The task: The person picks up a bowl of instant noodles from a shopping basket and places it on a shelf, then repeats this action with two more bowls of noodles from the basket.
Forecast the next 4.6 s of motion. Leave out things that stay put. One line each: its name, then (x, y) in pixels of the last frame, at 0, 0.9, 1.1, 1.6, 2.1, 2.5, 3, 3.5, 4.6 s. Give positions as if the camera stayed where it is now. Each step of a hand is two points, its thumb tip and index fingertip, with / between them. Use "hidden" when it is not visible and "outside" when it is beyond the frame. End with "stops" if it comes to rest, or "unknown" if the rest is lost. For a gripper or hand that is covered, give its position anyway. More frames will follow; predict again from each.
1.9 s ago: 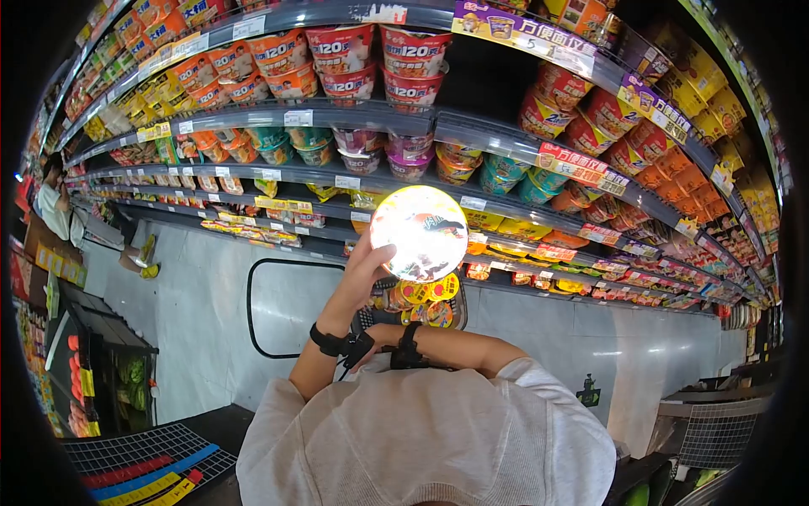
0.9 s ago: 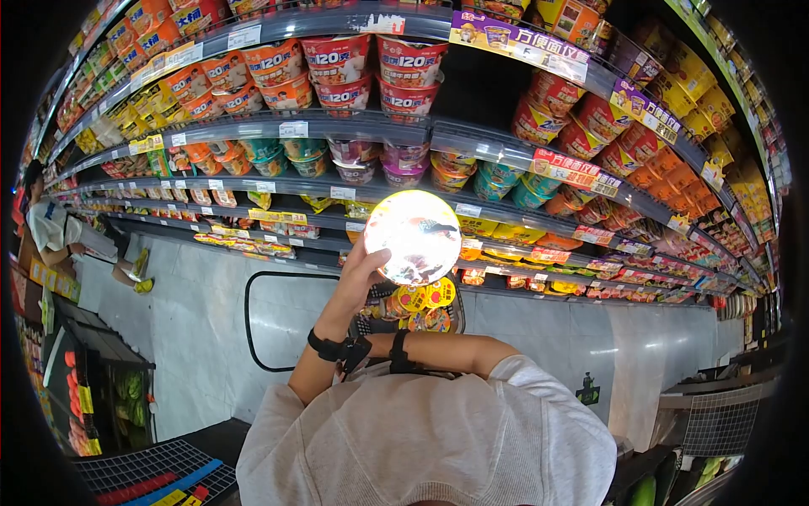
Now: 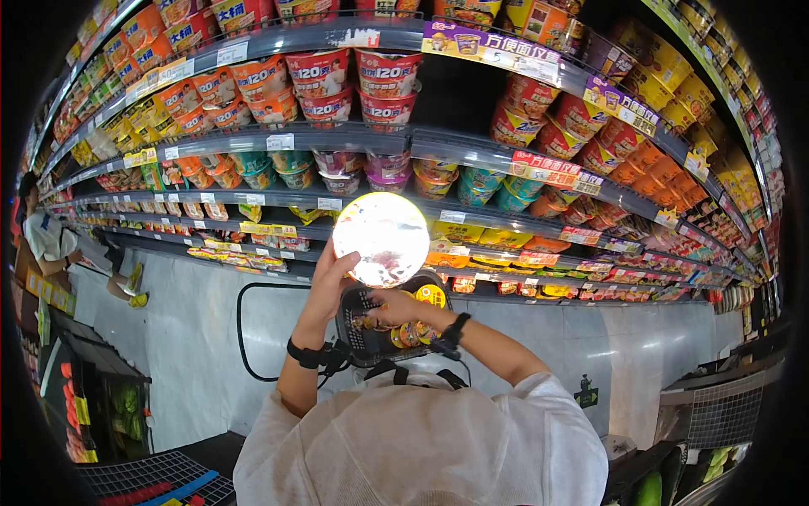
orange instant noodle bowl: (380, 239) (588, 174) (600, 124) (546, 20) outside outside outside outside hidden
left hand: (353, 253)/(351, 227) (563, 210)/(547, 143) (583, 145)/(564, 95) (500, 16)/(482, 9) (523, 29)/(511, 2) (551, 26)/outside (571, 29)/outside (568, 32)/outside (560, 53)/(555, 43)
right hand: (368, 316)/(367, 297) (598, 213)/(615, 169) (615, 148)/(627, 127) (551, 62)/(599, 30) (545, 33)/(605, 10) (554, 25)/(606, 2) (569, 12)/outside (565, 15)/(578, 6) (544, 50)/(550, 25)

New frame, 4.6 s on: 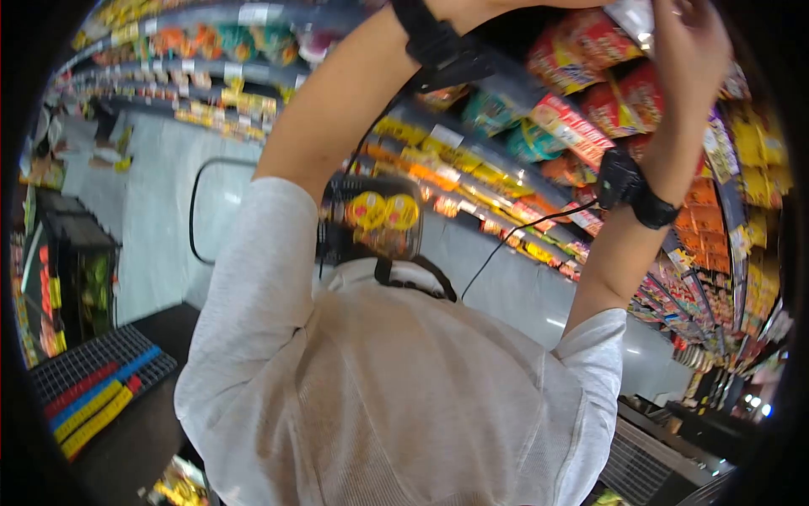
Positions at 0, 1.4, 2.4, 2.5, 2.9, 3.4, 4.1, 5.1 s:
yellow tomato-egg noodle bowl: (367, 211) (366, 210) (353, 221) (353, 220) (354, 211) (376, 184) (463, 217) (599, 355)

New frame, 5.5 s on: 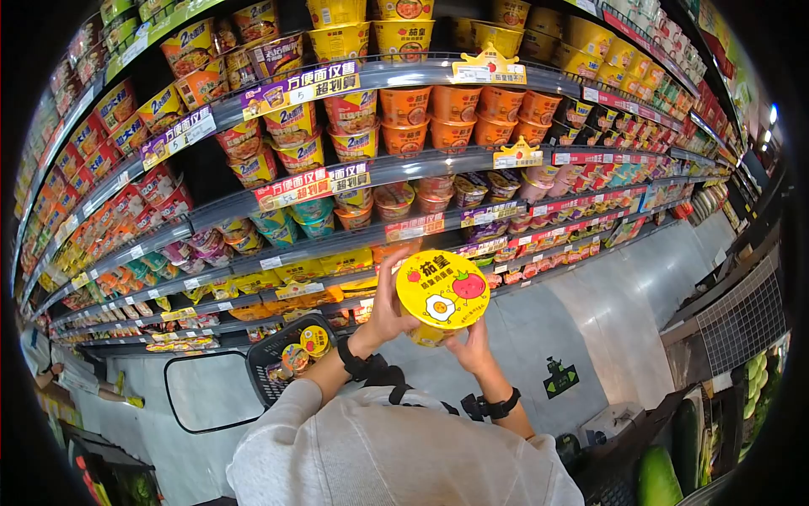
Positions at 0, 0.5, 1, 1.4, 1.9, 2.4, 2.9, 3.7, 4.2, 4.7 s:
yellow tomato-egg noodle bowl: (441, 293) (489, 193) (525, 108) (512, 50) (477, 30) (466, 22) (465, 27) (464, 36) stops
left hand: (424, 325)/(402, 246) (460, 189)/(452, 163) (493, 104)/(487, 97) (496, 74)/(481, 46) (472, 39)/(462, 16) (465, 52)/(451, 23) (466, 54)/(461, 30) (469, 54)/(468, 33) (466, 56)/(463, 37) (467, 55)/(461, 37)
right hand: (437, 340)/(459, 293) (463, 254)/(519, 195) (499, 152)/(558, 123) (492, 88)/(544, 54) (476, 40)/(500, 16) (469, 43)/(489, 20) (473, 43)/(494, 11) (470, 48)/(483, 22) (474, 42)/(497, 25) (479, 40)/(497, 26)

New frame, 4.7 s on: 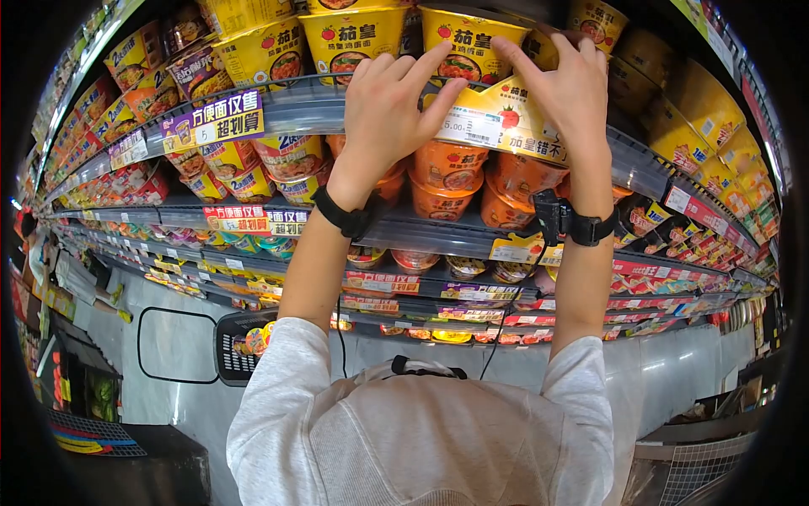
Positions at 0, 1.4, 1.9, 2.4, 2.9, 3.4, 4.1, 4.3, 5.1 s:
yellow tomato-egg noodle bowl: (544, 51) (560, 70) (574, 78) stops
left hand: (456, 84)/(448, 45) (457, 86)/(445, 52) (458, 90)/(448, 46) (418, 234)/(408, 202) (308, 397)/(310, 391) (244, 409)/(245, 403) (232, 381)/(235, 381) (236, 368)/(239, 367) (265, 343)/(266, 337)
right hand: (495, 56)/(548, 33) (593, 64)/(597, 60) (624, 101)/(634, 83) (541, 254)/(551, 259) (353, 368)/(365, 369) (258, 405)/(263, 401) (256, 345)/(262, 344) (259, 337)/(264, 337) (279, 333)/(290, 327)

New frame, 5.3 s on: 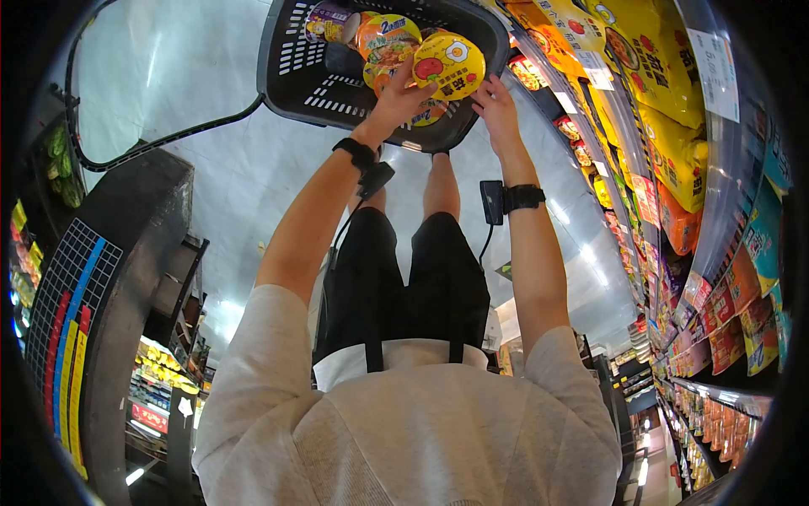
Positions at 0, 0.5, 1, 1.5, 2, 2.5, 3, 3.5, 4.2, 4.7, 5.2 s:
yellow tomato-egg noodle bowl: (447, 67) (429, 129) (501, 284) (587, 423) (611, 463) outside outside outside hidden hidden hidden
left hand: (438, 87)/(428, 60) (414, 145)/(399, 89) (425, 322)/(456, 273) (567, 461)/(619, 436) (564, 479)/(631, 482) outside outside unknown
right hand: (476, 88)/(491, 77) (461, 158)/(478, 115) (538, 306)/(553, 261) (591, 431)/(608, 402) (606, 467)/(622, 450) outside (631, 505)/outside (681, 495)/outside (693, 501)/outside unknown

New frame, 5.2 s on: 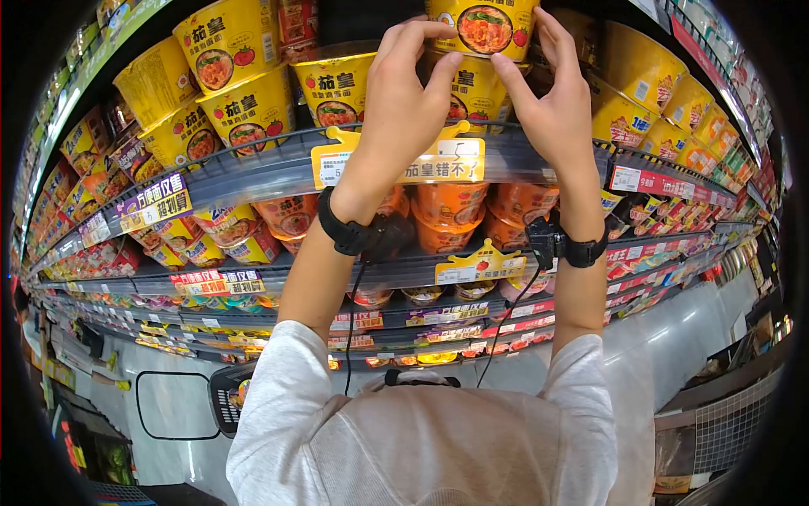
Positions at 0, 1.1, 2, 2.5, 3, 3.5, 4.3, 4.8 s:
left hand: (455, 57)/(448, 36) (493, 84)/(474, 49) (364, 368)/(356, 364) (265, 454)/(261, 445) (234, 459)/(233, 453) (212, 444)/(214, 443) (235, 406)/(236, 404) (258, 397)/(259, 394)
right hand: (502, 58)/(541, 11) (504, 98)/(540, 46) (378, 394)/(369, 367) (271, 453)/(267, 445) (245, 439)/(243, 430) (215, 403)/(215, 393) (248, 388)/(251, 382) (266, 382)/(266, 370)

